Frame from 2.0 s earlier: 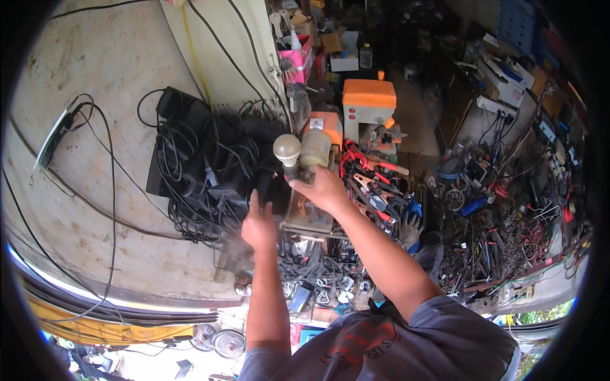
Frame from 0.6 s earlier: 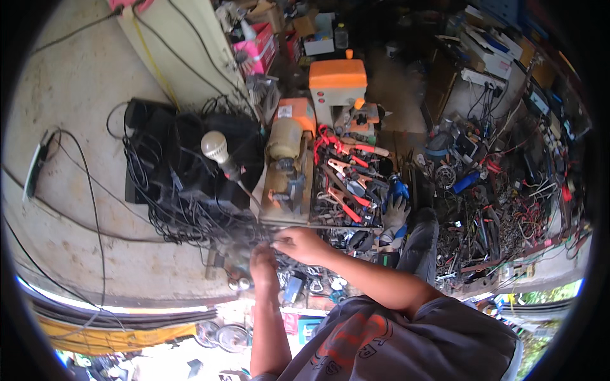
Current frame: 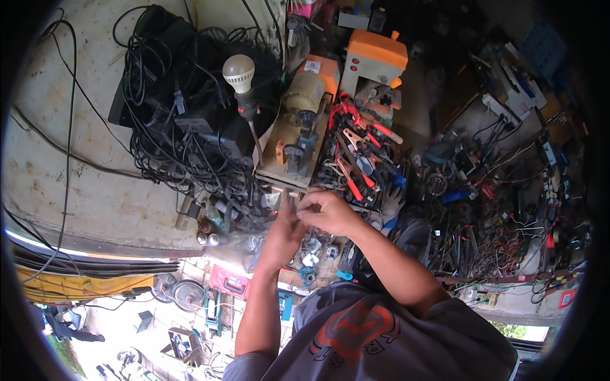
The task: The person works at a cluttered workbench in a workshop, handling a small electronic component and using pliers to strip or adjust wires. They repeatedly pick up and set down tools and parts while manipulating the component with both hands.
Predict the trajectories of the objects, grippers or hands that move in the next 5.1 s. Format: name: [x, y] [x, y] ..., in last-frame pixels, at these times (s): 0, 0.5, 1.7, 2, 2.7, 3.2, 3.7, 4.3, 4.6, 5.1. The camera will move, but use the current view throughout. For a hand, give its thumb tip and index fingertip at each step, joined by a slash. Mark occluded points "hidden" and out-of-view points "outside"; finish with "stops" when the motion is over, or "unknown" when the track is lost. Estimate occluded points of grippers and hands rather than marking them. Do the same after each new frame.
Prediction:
worn metal key: hidden [275, 177] [289, 168] [290, 166] [291, 163] [292, 162] [290, 171] [287, 166] stops
black clamp knob: [294, 152] [294, 152] [305, 150] [305, 150] [306, 150] [304, 149] [303, 151] [302, 153] stops
left hand: [305, 222]/[284, 194] [276, 178]/[281, 178] [288, 176]/[290, 167] [290, 175]/[290, 166] [292, 172]/[292, 164] [292, 174]/[292, 164] [290, 176]/[291, 171] [286, 170]/[292, 168] stops
right hand: [300, 214]/[300, 212] [305, 181]/[305, 187] [294, 151]/[294, 140] [295, 151]/[295, 143] [297, 151]/[293, 145] [291, 150]/[300, 147] [289, 150]/[298, 147] [294, 157]/[291, 148] [293, 159]/[287, 148] [293, 159]/[286, 149]

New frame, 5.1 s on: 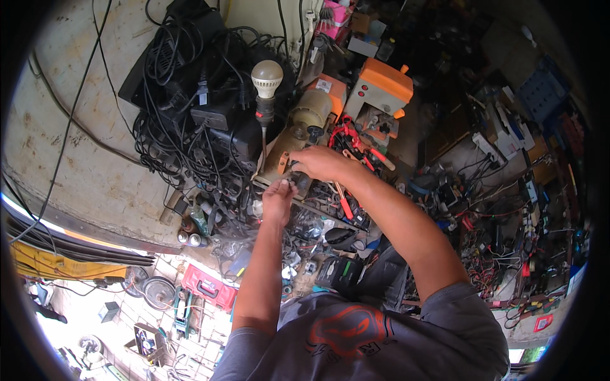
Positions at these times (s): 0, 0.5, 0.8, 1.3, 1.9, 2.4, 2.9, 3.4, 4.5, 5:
left hand: [285, 180]/[290, 178] [285, 179]/[290, 178] [279, 194]/[278, 185] [274, 238]/[277, 234] [277, 226]/[281, 224] [311, 142]/[309, 136] [310, 148]/[306, 148] stops
right hand: [296, 170]/[290, 159] [292, 162]/[302, 162] [282, 133]/[286, 149] [295, 128]/[297, 151] [300, 132]/[298, 153] [311, 119]/[311, 120] [291, 61]/[288, 65] [297, 76]/[296, 77] [293, 78]/[292, 79] [287, 76]/[290, 80]

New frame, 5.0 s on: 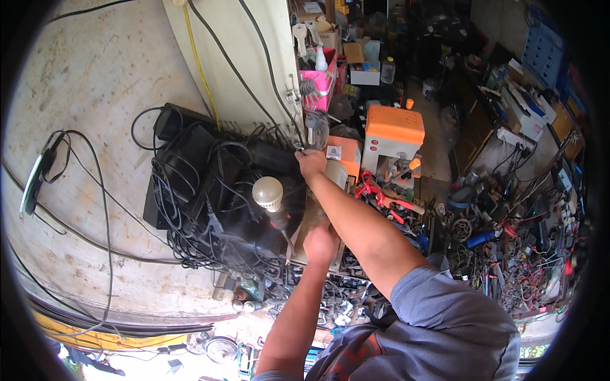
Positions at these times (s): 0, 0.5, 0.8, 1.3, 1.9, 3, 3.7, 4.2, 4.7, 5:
shiny silver key blank: hidden hidden [298, 148] [299, 148] [298, 147] hidden hidden [324, 184] [325, 214] [316, 224]
left hand: [337, 226]/[333, 223] [336, 225]/[332, 223] [333, 224]/[332, 223] [333, 224]/[331, 224] [332, 224]/[331, 225] [331, 224]/[329, 223] [332, 222]/[330, 221] [329, 220]/[328, 217] [314, 228]/[313, 225] [314, 230]/[314, 227]
right hand: [296, 152]/[300, 153] [297, 151]/[303, 154] [302, 152]/[305, 153] [303, 150]/[305, 148] [301, 147]/[306, 150] [297, 152]/[305, 153] [299, 146]/[302, 147] [329, 190]/[331, 189] [329, 212]/[332, 207] [333, 210]/[331, 201]

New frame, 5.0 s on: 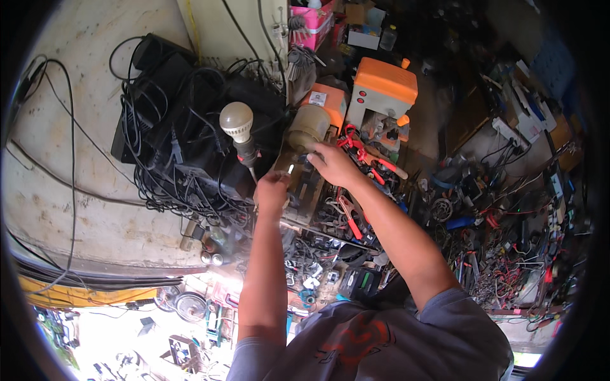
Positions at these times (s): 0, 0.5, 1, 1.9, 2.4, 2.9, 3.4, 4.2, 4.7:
shiny silver key blank: [290, 170] hidden hidden [308, 178] [308, 177] hidden hidden hidden hidden
black clamp knob: [314, 155] [330, 167] [336, 174] [332, 173] [331, 173] [332, 166] [335, 163] [312, 152] hidden
left hand: [288, 177]/[288, 174] [299, 178]/[296, 174] [305, 187]/[306, 180] [307, 183]/[309, 174] [306, 183]/[307, 176] [304, 182]/[304, 177] [290, 183]/[287, 178] [295, 217]/[284, 178] [301, 207]/[291, 176]
right hand: [310, 156]/[309, 146] [328, 169]/[327, 160] [336, 174]/[336, 167] [333, 174]/[332, 166] [331, 175]/[332, 166] [331, 169]/[333, 163] [332, 163]/[332, 157] [308, 148]/[310, 148] [315, 138]/[321, 137]

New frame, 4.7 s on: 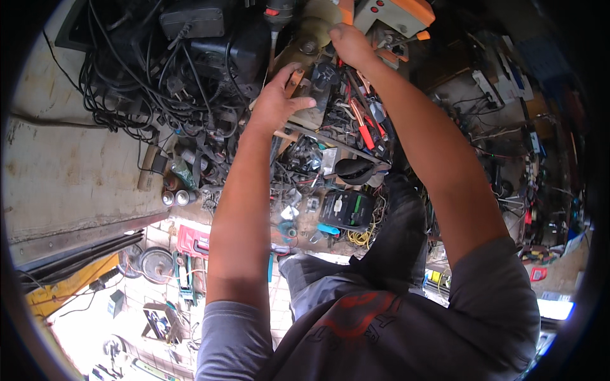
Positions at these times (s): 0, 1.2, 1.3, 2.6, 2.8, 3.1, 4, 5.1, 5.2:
left hand: [315, 104]/[299, 68] [311, 105]/[293, 70] [311, 105]/[293, 70] [313, 118]/[293, 85] [314, 118]/[292, 85] [313, 116]/[290, 86] [311, 108]/[294, 78] [318, 68]/[313, 74] [318, 67]/[314, 73]
right hand: [331, 30]/[333, 33] [324, 35]/[326, 35] [326, 35]/[327, 36] [331, 37]/[330, 42] [336, 42]/[334, 49] [336, 40]/[334, 45] [334, 39]/[340, 40] [330, 53]/[324, 49] [330, 52]/[325, 49]

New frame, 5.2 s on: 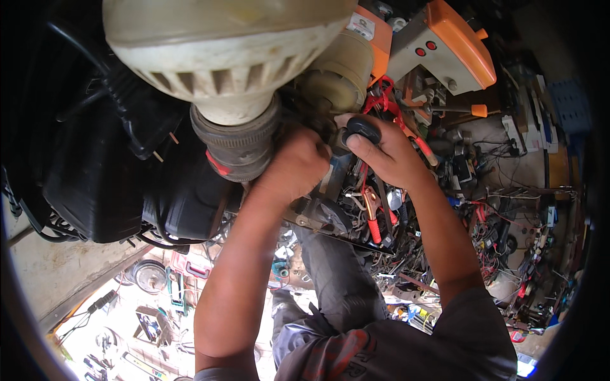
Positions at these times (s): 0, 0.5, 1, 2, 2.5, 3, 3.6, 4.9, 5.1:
black clamp knob: [333, 213] [333, 213] [333, 213] [333, 213] [333, 213] [333, 213] [333, 213] [350, 205] [352, 200]
left hand: [328, 151]/[322, 154] [329, 149]/[322, 157] [324, 153]/[319, 158] [326, 150]/[320, 157] [328, 151]/[322, 158] [325, 151]/[319, 156] [314, 221]/[291, 169] [312, 223]/[286, 174] [312, 219]/[286, 175]
right hand: [348, 140]/[342, 122] [343, 163]/[346, 128] [338, 162]/[344, 132] [351, 125]/[355, 102] [362, 156]/[358, 117] [360, 155]/[360, 124] [375, 181]/[341, 191] [387, 173]/[345, 182] [393, 167]/[346, 178]

